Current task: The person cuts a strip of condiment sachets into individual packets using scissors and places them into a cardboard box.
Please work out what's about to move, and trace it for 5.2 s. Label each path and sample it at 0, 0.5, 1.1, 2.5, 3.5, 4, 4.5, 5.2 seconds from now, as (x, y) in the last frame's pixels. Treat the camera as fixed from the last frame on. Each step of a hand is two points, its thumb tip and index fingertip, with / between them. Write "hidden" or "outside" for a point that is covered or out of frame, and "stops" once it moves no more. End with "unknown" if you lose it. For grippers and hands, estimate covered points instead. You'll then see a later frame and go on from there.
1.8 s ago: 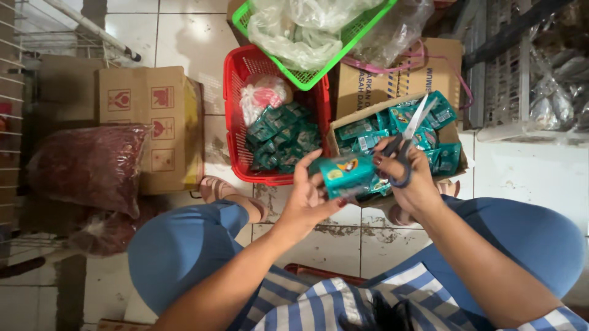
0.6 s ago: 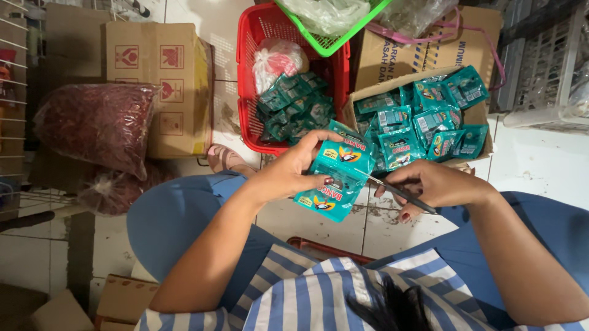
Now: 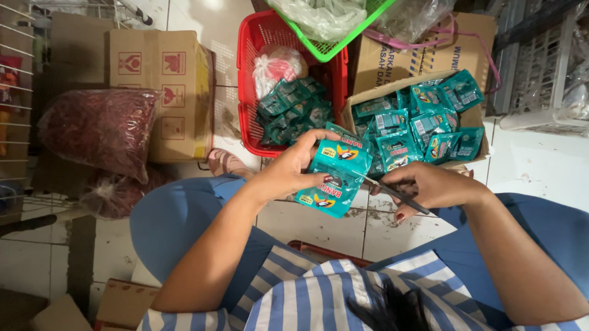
dark-handled scissors: (388, 190) (384, 187) (376, 191) (427, 160) (413, 159) (396, 187) (390, 188) (379, 191)
short teal sachet strip: (335, 175) (335, 174) (340, 184) (383, 161) (348, 158) (345, 165) (344, 171) (352, 172)
left hand: (328, 182)/(338, 141) (328, 182)/(340, 142) (335, 192)/(348, 148) (334, 173)/(326, 137) (348, 176)/(341, 116) (343, 185)/(347, 119) (344, 189)/(352, 125) (353, 196)/(362, 132)
right hand: (397, 221)/(376, 196) (394, 221)/(375, 196) (380, 217)/(371, 201) (411, 171)/(413, 162) (394, 185)/(388, 149) (398, 220)/(384, 195) (390, 217)/(381, 200) (378, 217)/(380, 204)

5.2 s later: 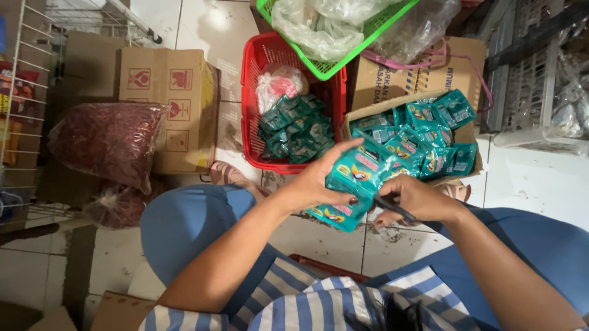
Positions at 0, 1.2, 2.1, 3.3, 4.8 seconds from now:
dark-handled scissors: (379, 201) (392, 206) (450, 151) (392, 191) (381, 204)
short teal sachet strip: (353, 182) (379, 182) (390, 170) (335, 163) (362, 196)
left hand: (354, 205)/(363, 143) (366, 206)/(378, 158) (370, 196)/(384, 171) (330, 179)/(323, 135) (352, 209)/(367, 156)
right hand: (379, 227)/(380, 215) (367, 225)/(356, 188) (430, 162)/(425, 154) (391, 223)/(383, 197) (382, 232)/(380, 217)

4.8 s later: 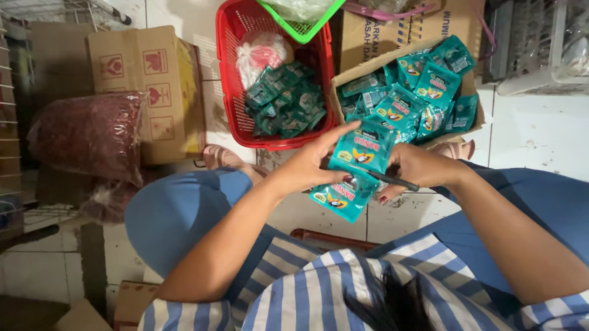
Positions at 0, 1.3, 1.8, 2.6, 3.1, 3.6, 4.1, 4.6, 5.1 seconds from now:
dark-handled scissors: (379, 176) (583, 113) (539, 123) (404, 130) (386, 110) (363, 89) (377, 111) (390, 78) (369, 101)
long teal sachet strip: (285, 98) (285, 98) (285, 98) (285, 98) (284, 105) (276, 145) (334, 166) (356, 119) (333, 98)
left hand: (347, 183)/(358, 125) (400, 120)/(394, 85) (406, 117)/(395, 84) (269, 110)/(256, 92) (258, 97)/(258, 98) (254, 55)/(269, 57) (259, 47)/(264, 24) (363, 151)/(330, 79) (317, 109)/(323, 111)
right hand: (382, 204)/(380, 189) (545, 133)/(556, 119) (509, 134)/(527, 113) (405, 149)/(419, 116) (387, 129)/(402, 107) (351, 126)/(346, 83) (357, 155)/(353, 123) (387, 71)/(374, 71) (377, 91)/(360, 92)

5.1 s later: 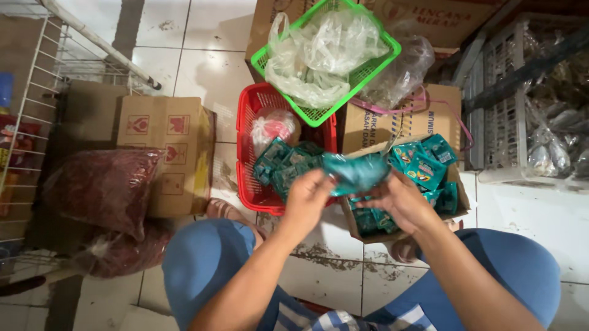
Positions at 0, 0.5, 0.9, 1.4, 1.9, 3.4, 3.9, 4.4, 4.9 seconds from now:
dark-handled scissors: (378, 175) (360, 195) (441, 150) (423, 155) (415, 165) (377, 228) (378, 223) stops
long teal sachet strip: (354, 173) (339, 185) (374, 168) (365, 163) (335, 177) (363, 189) (362, 188) (365, 190) (367, 192)
left hand: (336, 178)/(341, 180) (328, 172)/(326, 193) (337, 193)/(341, 187) (352, 192)/(354, 182) (318, 164)/(337, 162) (334, 180)/(353, 179) (332, 180)/(354, 180) (334, 180)/(356, 182) (336, 181)/(359, 185)
right hand: (385, 168)/(370, 166) (341, 209)/(346, 176) (405, 168)/(416, 146) (399, 158)/(398, 155) (393, 177)/(397, 162) (361, 245)/(372, 234) (365, 240)/(370, 237) (364, 236)/(367, 236) (365, 233)/(367, 235)

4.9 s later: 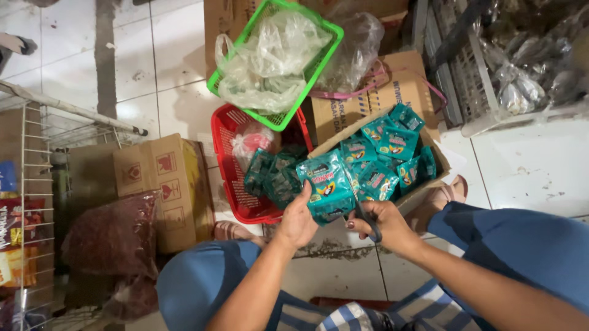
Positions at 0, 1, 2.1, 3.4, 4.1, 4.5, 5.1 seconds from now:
dark-handled scissors: (360, 209) (358, 204) (359, 204) (360, 209) (362, 202) (363, 200) (380, 182)
long teal sachet strip: (327, 187) (326, 188) (327, 190) (321, 192) (325, 189) (326, 189) (319, 175)
left hand: (304, 182)/(330, 178) (308, 185)/(328, 185) (307, 186)/(326, 185) (299, 184)/(319, 182) (305, 178)/(327, 178) (305, 177)/(327, 175) (303, 172)/(318, 168)
right hand: (350, 223)/(353, 225) (356, 214)/(352, 225) (352, 215)/(352, 224) (355, 224)/(355, 231) (355, 213)/(356, 224) (352, 213)/(357, 220) (376, 182)/(360, 190)

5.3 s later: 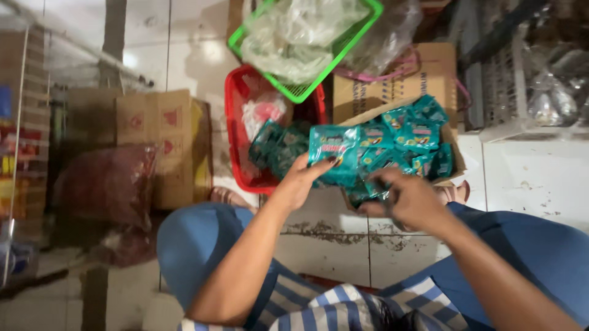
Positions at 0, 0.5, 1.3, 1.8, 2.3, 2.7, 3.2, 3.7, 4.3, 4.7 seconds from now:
dark-handled scissors: (387, 195) (402, 139) (367, 196) (371, 199) (386, 205) (398, 207) (392, 201) (401, 178) (418, 169) (389, 203)
long teal sachet strip: (334, 154) (362, 168) (318, 153) (329, 164) (368, 172) (389, 176) (387, 173) (374, 175) (342, 173) (341, 174)
left hand: (331, 163)/(337, 154) (363, 197)/(367, 171) (309, 168)/(306, 146) (321, 187)/(318, 151) (354, 195)/(357, 154) (378, 199)/(383, 161) (377, 197)/(380, 158) (379, 179)/(376, 168) (335, 175)/(335, 148) (332, 182)/(331, 145)
right hand: (373, 214)/(380, 187) (385, 156)/(389, 144) (365, 226)/(365, 209) (369, 225)/(375, 214) (380, 230)/(387, 214) (391, 229)/(401, 216) (384, 222)/(394, 216) (382, 196)/(384, 180) (404, 188)/(404, 173) (392, 232)/(383, 213)

